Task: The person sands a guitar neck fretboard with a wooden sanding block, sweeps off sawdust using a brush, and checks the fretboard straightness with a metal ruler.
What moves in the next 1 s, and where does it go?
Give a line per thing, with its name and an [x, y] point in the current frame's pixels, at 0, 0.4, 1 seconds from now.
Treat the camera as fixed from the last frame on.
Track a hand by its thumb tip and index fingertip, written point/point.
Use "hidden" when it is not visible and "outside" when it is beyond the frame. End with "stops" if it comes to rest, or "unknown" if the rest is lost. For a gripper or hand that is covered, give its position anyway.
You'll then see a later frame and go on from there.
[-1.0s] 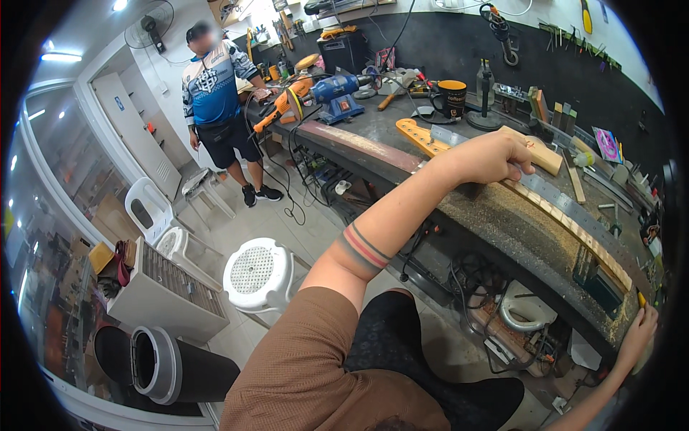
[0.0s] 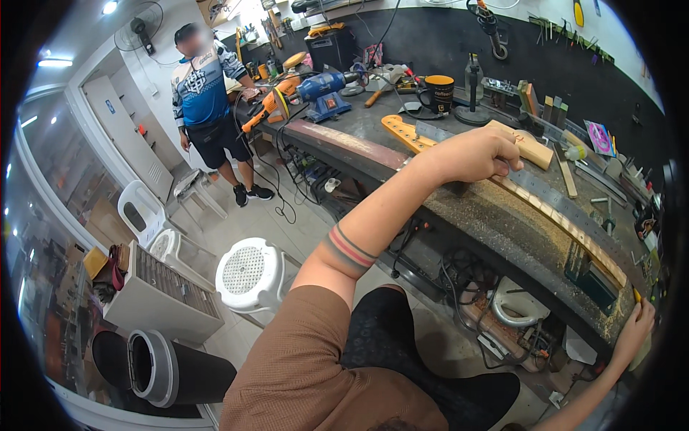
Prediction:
right hand: [642, 304]/[648, 297] [653, 282]/[656, 265] [633, 266]/[633, 261]

